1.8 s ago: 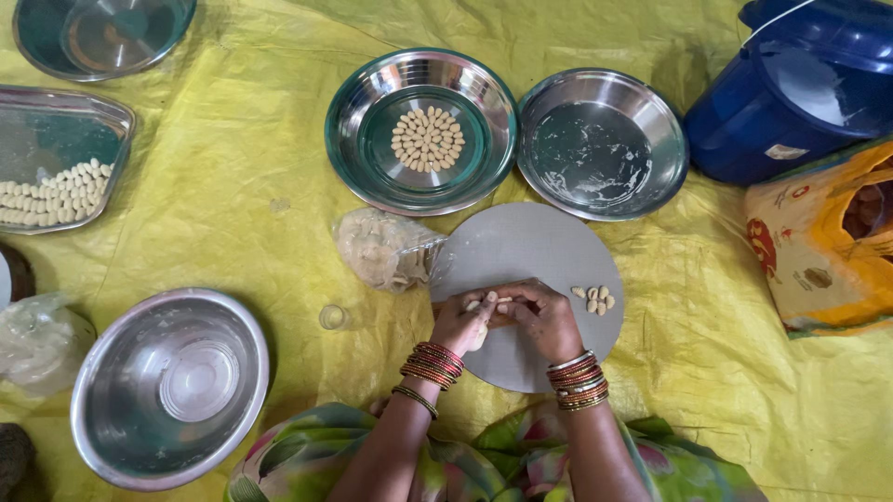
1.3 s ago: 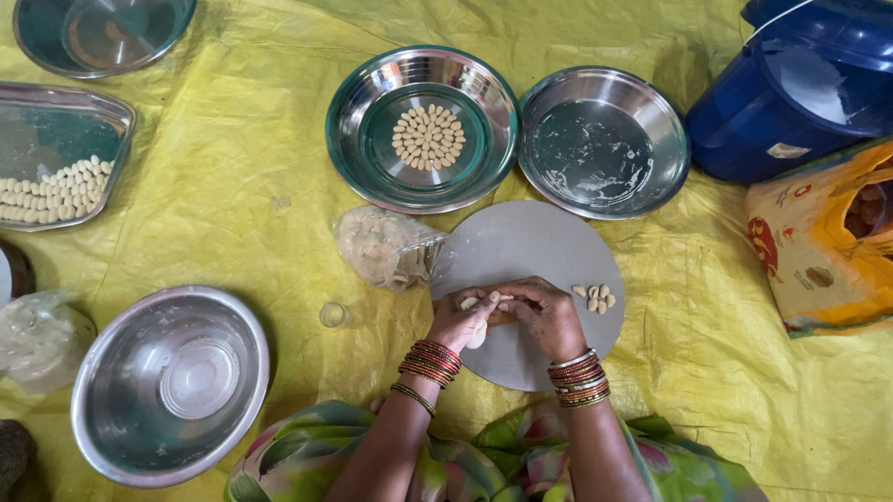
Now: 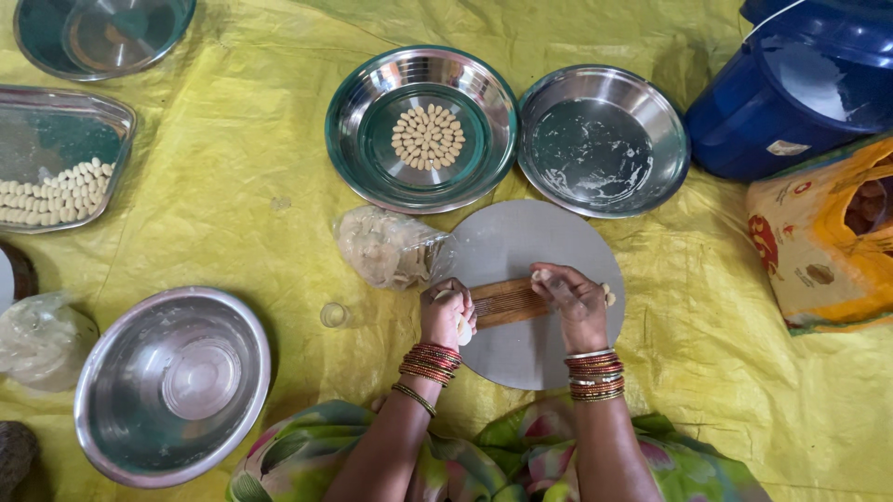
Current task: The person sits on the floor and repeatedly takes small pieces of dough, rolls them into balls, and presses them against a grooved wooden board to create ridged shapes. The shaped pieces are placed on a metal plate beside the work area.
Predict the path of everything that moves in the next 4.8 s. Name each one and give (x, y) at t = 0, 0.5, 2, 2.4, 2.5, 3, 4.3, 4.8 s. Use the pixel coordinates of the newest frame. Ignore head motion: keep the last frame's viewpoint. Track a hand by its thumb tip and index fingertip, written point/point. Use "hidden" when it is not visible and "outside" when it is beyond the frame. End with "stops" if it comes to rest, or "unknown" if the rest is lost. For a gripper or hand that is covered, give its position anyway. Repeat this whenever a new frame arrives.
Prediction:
lump of dough: (463, 329) (459, 298) hidden hidden hidden hidden hidden hidden
small dough piece: (543, 276) (543, 286) (512, 300) (514, 298) (516, 297) (524, 297) (539, 295) (540, 290)
left hand: (461, 299)/(464, 306) (483, 292)/(474, 299) (451, 316)/(457, 301) stops
right hand: (547, 275)/(541, 269) (541, 284)/(539, 271) (511, 300)/(516, 290) (515, 300)/(525, 294) (516, 299)/(527, 293) (526, 298)/(536, 293) (550, 297)/(547, 292) (526, 294)/(546, 288)

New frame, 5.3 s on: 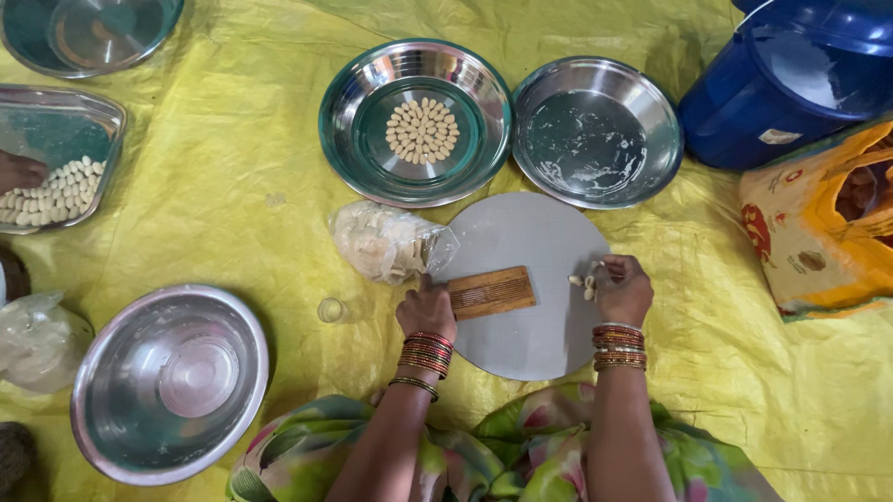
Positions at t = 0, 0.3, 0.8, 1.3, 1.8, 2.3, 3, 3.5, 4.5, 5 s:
small dough piece: hidden hidden hidden hidden hidden (514, 277) (546, 270) (558, 271) (553, 264) (550, 271)
left hand: (439, 310)/(439, 300) (440, 314)/(442, 302) (468, 270)/(476, 266) (452, 262)/(492, 256) (487, 279)/(498, 262) (495, 293)/(489, 267) (466, 273)/(469, 285) (464, 320)/(447, 284) (444, 311)/(450, 296) (444, 312)/(448, 297)
right hand: (600, 266)/(607, 260) (593, 269)/(598, 263) (538, 285)/(537, 264) (486, 308)/(478, 280) (508, 294)/(494, 283) (518, 274)/(514, 268) (547, 267)/(549, 263) (575, 254)/(557, 267) (553, 261)/(542, 261) (549, 266)/(548, 263)

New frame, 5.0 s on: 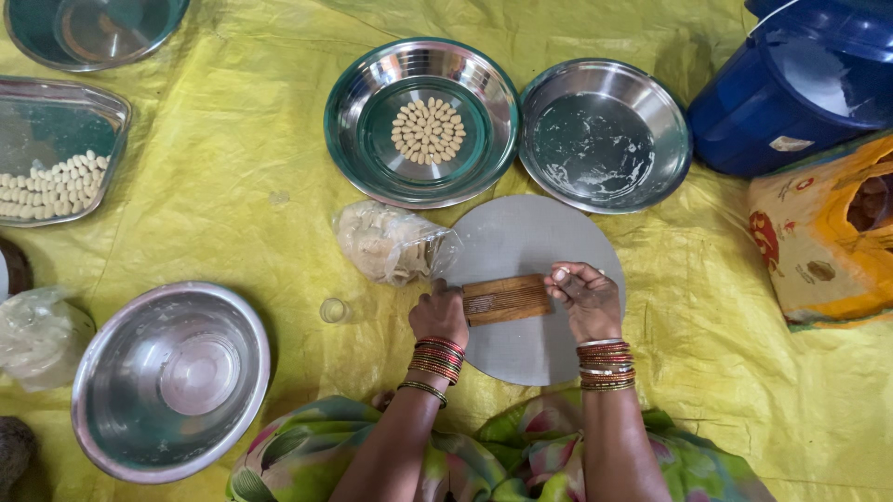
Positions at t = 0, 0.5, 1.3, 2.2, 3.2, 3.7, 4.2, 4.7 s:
small dough piece: (558, 275) (563, 265) (558, 266) (560, 269) (515, 292) stops
right hand: (558, 271)/(556, 267) (568, 266)/(563, 259) (563, 270)/(557, 261) (561, 268)/(550, 267) (518, 294)/(520, 289) (501, 296)/(508, 290) (505, 296)/(517, 290) (514, 295)/(527, 290)

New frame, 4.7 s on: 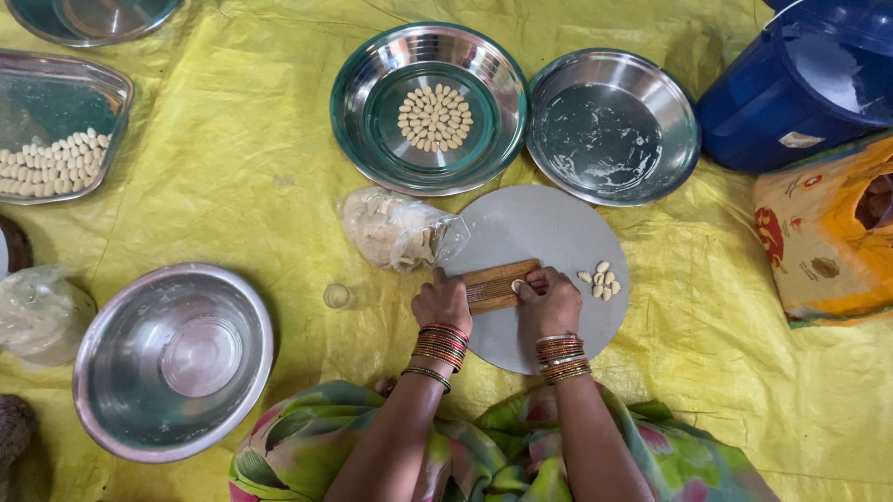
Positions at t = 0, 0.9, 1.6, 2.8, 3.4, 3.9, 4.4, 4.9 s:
small dough piece: (516, 284) (531, 280) (540, 279) (596, 259) stops
left hand: (454, 309)/(454, 294) (455, 306)/(454, 294) (455, 307)/(453, 293) (454, 305)/(455, 292) (486, 260)/(501, 271) (499, 273)/(505, 263) (501, 284)/(501, 260) (511, 297)/(481, 276)
right hand: (518, 287)/(531, 282) (534, 283)/(547, 277) (546, 280)/(548, 279) (596, 266)/(604, 257) (502, 300)/(494, 270) (510, 297)/(499, 284) (520, 280)/(509, 270) (565, 274)/(561, 264)

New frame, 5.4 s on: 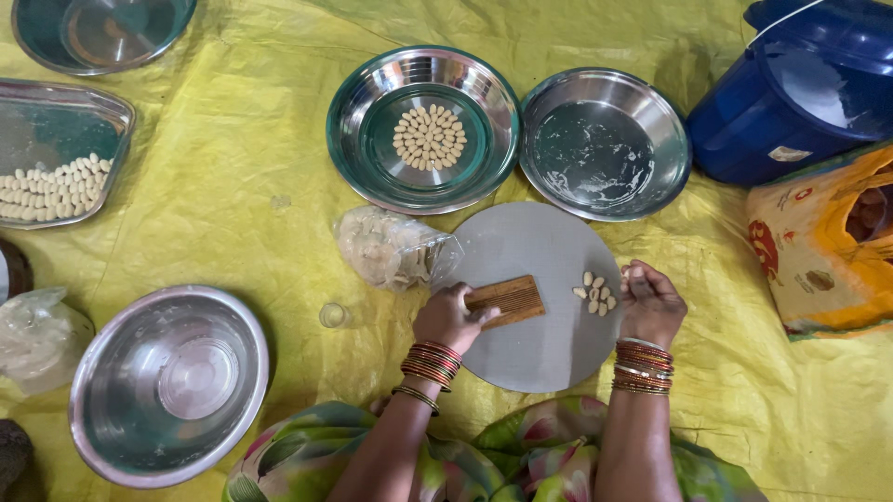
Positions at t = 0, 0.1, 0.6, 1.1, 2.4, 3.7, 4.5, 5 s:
small dough piece: (625, 271) (629, 273) (626, 264) (606, 273) (597, 268) (501, 304) (513, 299) (522, 295)
left hand: (495, 315)/(469, 300) (477, 318)/(455, 293) (449, 316)/(450, 304) (451, 321)/(450, 306) stops
right hand: (636, 267)/(636, 264) (642, 266)/(640, 265) (630, 261)/(626, 260) (620, 259)/(600, 273) (600, 267)/(601, 260) (502, 302)/(506, 295) (519, 300)/(524, 290) (529, 297)/(533, 289)

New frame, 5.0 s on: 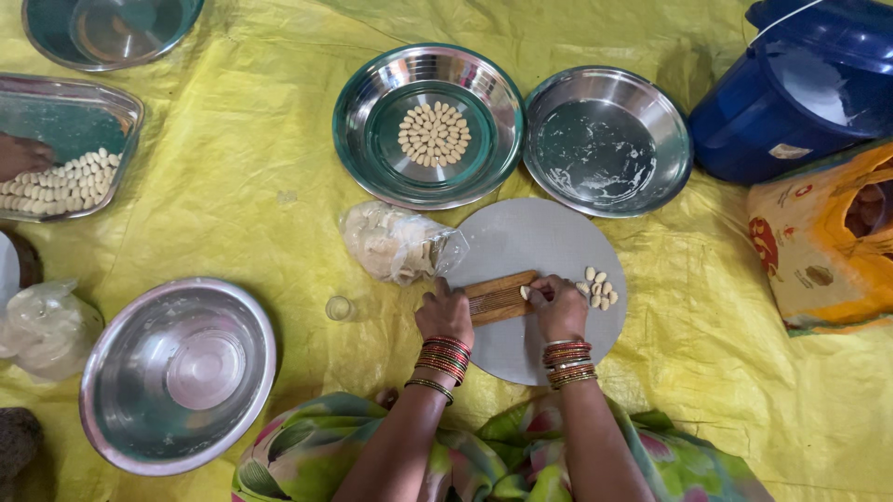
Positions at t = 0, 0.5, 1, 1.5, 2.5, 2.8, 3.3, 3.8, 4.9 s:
lump of dough: hidden hidden hidden hidden (466, 293) (482, 314) (485, 322) stops
small dough piece: (525, 291) (533, 288) (535, 288) (537, 286) (574, 266) stops
left hand: (455, 319)/(453, 305) (455, 316)/(454, 304) (454, 321)/(454, 302) (453, 315)/(453, 302) (496, 301)/(471, 274) (481, 267)/(496, 275) (495, 287)/(496, 266) (504, 288)/(503, 253) (494, 278)/(508, 298)
right hand: (531, 293)/(535, 286) (541, 289)/(545, 282) (545, 290)/(543, 287) (523, 292)/(542, 278) (572, 271)/(580, 257) (503, 300)/(489, 280) (502, 304)/(496, 291) (521, 283)/(511, 274) (506, 299)/(501, 278)

